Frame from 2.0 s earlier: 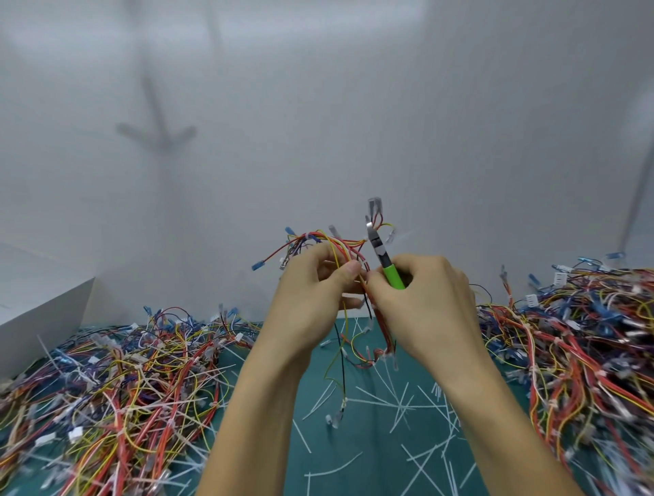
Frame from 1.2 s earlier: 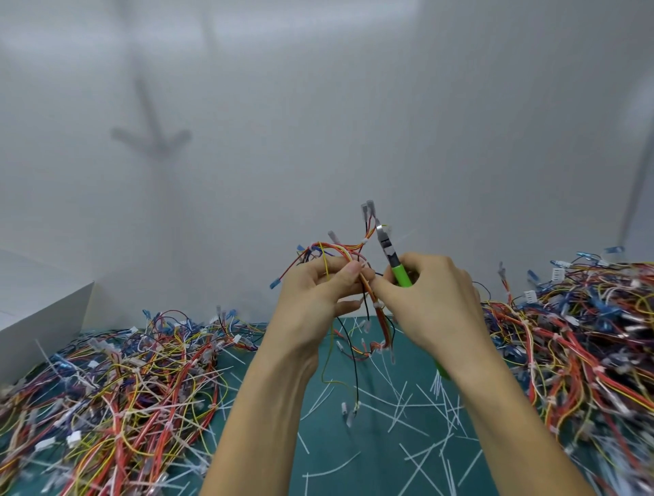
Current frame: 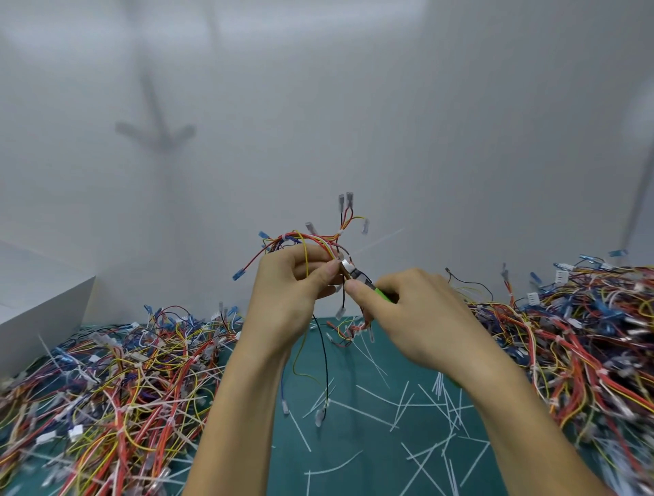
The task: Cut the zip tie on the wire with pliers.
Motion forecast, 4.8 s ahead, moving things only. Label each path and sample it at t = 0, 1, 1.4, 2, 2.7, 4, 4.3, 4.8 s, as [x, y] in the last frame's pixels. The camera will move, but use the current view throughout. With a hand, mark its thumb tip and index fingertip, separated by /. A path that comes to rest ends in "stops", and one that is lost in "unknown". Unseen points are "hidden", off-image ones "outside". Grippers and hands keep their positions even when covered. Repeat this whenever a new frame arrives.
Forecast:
green-handled cutting pliers: [382, 295] [381, 293] [382, 294] [381, 295] [400, 271] [431, 250] [429, 248] [403, 261]
multicolored wire harness: [329, 252] [333, 249] [333, 250] [333, 252] [321, 253] [386, 232] [384, 231] [356, 242]
left hand: [337, 262]/[342, 263] [336, 260]/[342, 264] [334, 262]/[339, 267] [333, 263]/[338, 268] [314, 250]/[321, 254] [330, 277]/[317, 283] [321, 278]/[304, 278] [333, 228]/[347, 243]
right hand: [345, 276]/[378, 314] [348, 273]/[367, 326] [349, 274]/[369, 329] [348, 276]/[366, 327] [358, 255]/[370, 292] [396, 235]/[394, 252] [391, 234]/[390, 251] [361, 252]/[365, 266]

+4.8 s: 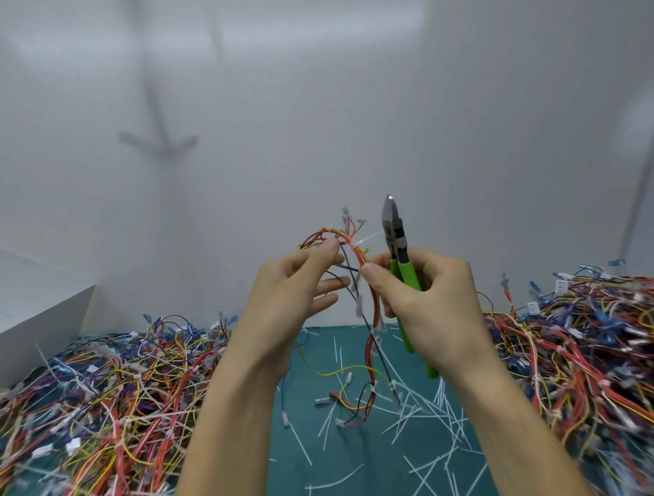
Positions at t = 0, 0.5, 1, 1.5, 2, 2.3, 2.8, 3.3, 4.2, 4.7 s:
green-handled cutting pliers: [405, 273] [390, 287] [386, 299] [385, 300] [382, 296] [379, 298] [378, 300] [375, 312] [377, 331] [390, 313]
multicolored wire harness: [358, 254] [336, 260] [327, 254] [329, 255] [329, 255] [328, 254] [326, 253] [320, 251] [322, 248] [318, 252]
left hand: [335, 239]/[349, 255] [335, 249]/[349, 254] [328, 251]/[343, 259] [331, 253]/[341, 261] [330, 253]/[342, 264] [331, 252]/[341, 261] [329, 254]/[338, 263] [329, 259]/[329, 265] [327, 260]/[331, 259] [324, 253]/[328, 259]
right hand: [363, 263]/[367, 277] [350, 265]/[361, 292] [347, 282]/[378, 313] [348, 284]/[383, 315] [346, 286]/[381, 319] [346, 286]/[376, 327] [347, 287]/[372, 333] [342, 290]/[368, 340] [339, 291]/[362, 339] [355, 273]/[370, 323]

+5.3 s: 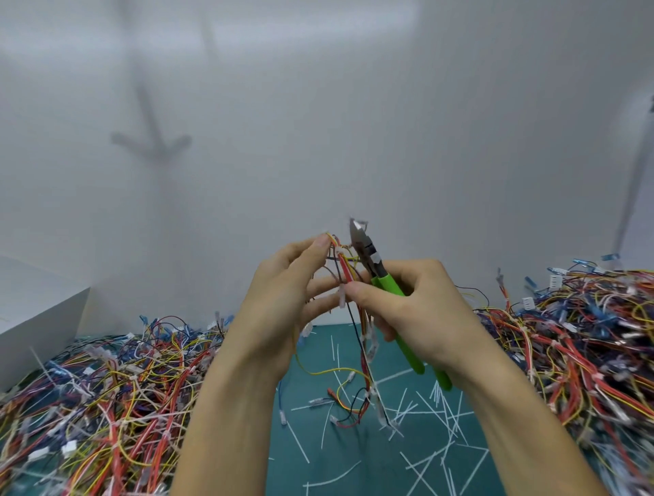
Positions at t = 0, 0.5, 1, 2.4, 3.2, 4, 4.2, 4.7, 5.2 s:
green-handled cutting pliers: [388, 287] [389, 295] [407, 277] [419, 288] [385, 308] [386, 304] stops
multicolored wire harness: [345, 268] [351, 269] [374, 269] [382, 284] [350, 294] stops
left hand: [330, 239]/[344, 244] [306, 241]/[334, 242] [293, 239]/[309, 268] [317, 254]/[321, 248] [327, 257]/[330, 256] [332, 256]/[334, 249] [334, 258]/[335, 251] [338, 259]/[339, 251] [343, 260]/[343, 252]
right hand: [343, 283]/[352, 299] [339, 293]/[355, 307] [367, 271]/[364, 294] [379, 280]/[376, 299] [357, 306]/[375, 321] [358, 296]/[381, 316] [357, 294]/[377, 315] [356, 296]/[385, 319] [362, 296]/[386, 316]

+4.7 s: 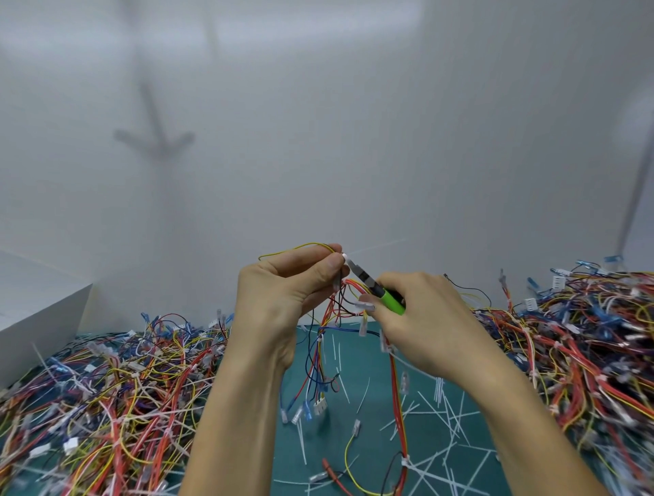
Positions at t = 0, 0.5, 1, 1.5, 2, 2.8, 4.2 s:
green-handled cutting pliers: [392, 303] [393, 302] [392, 303] [392, 304] [405, 288] [414, 279] [391, 299]
multicolored wire harness: [356, 287] [357, 288] [357, 290] [359, 292] [370, 288] [381, 300] [326, 290]
left hand: [342, 258]/[343, 249] [347, 258]/[348, 251] [344, 259]/[345, 261] [341, 263]/[344, 265] [320, 300]/[329, 306] [381, 330]/[388, 328] [341, 273]/[340, 270]
right hand: [359, 295]/[389, 318] [365, 295]/[390, 315] [374, 297]/[384, 313] [367, 297]/[395, 314] [364, 277]/[375, 304] [378, 260]/[371, 277] [353, 290]/[372, 287]

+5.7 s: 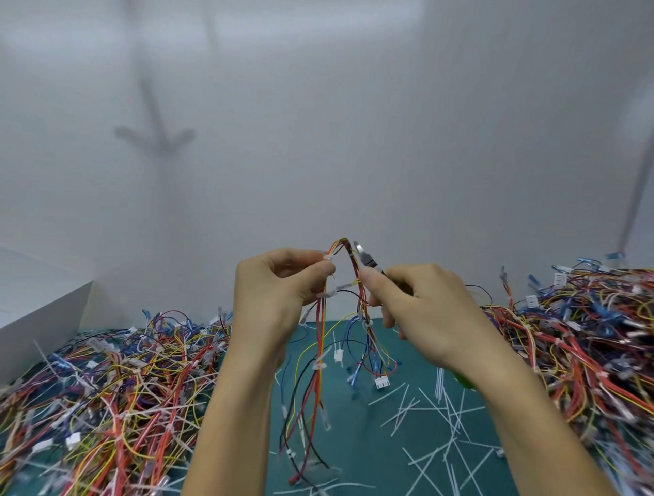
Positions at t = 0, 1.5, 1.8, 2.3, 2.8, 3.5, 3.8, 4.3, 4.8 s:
green-handled cutting pliers: [393, 287] [420, 268] [416, 270] [402, 299] [404, 301] [398, 298] [396, 299] [398, 300] [402, 308]
multicolored wire harness: [327, 271] [385, 290] [373, 286] [340, 283] stops
left hand: [331, 267]/[330, 262] [388, 321]/[388, 303] [385, 300]/[379, 283] [342, 271]/[333, 255] [345, 271]/[336, 250] [350, 273]/[341, 248] stops
right hand: [363, 263]/[378, 309] [381, 259]/[391, 269] [375, 259]/[377, 266] [359, 286]/[382, 317] [361, 286]/[388, 317] [357, 284]/[379, 319] [356, 285]/[383, 324] [358, 286]/[385, 326] [368, 267]/[381, 318]

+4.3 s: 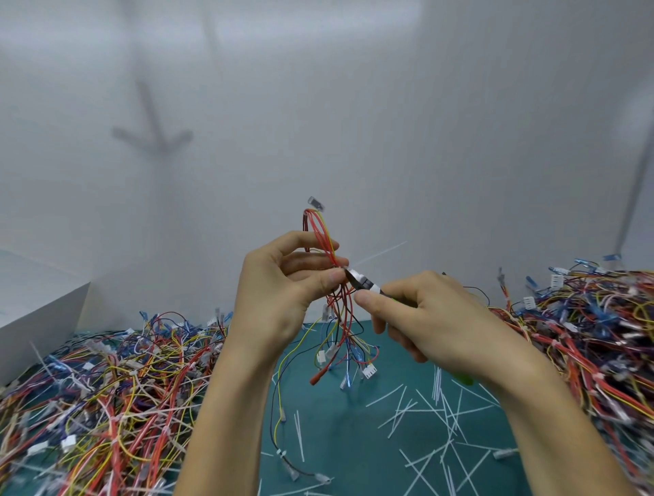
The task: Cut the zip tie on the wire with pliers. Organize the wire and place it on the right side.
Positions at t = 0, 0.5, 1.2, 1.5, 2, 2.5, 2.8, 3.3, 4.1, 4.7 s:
green-handled cutting pliers: [394, 302] [398, 310] [404, 281] [351, 347] [412, 319] [412, 391] [412, 395] [408, 401] stops
multicolored wire harness: [340, 284] [338, 286] [369, 301] [310, 318] [284, 308] [276, 280] [292, 281] [366, 309] [388, 274] [375, 269]
left hand: [344, 277]/[338, 247] [345, 278]/[336, 249] [317, 283]/[336, 286] [311, 267]/[328, 283] [275, 276]/[283, 254] [273, 265]/[273, 232] [298, 274]/[289, 241] [364, 345]/[369, 319] [311, 231]/[316, 228] [372, 251]/[377, 231]
right hand: [355, 288]/[382, 328] [364, 269]/[378, 320] [358, 290]/[355, 285] [303, 373]/[321, 375] [378, 313]/[416, 339] [369, 375]/[399, 361] [364, 371]/[398, 361] [423, 228]/[373, 260] [394, 254]/[380, 232] [370, 245]/[373, 220]

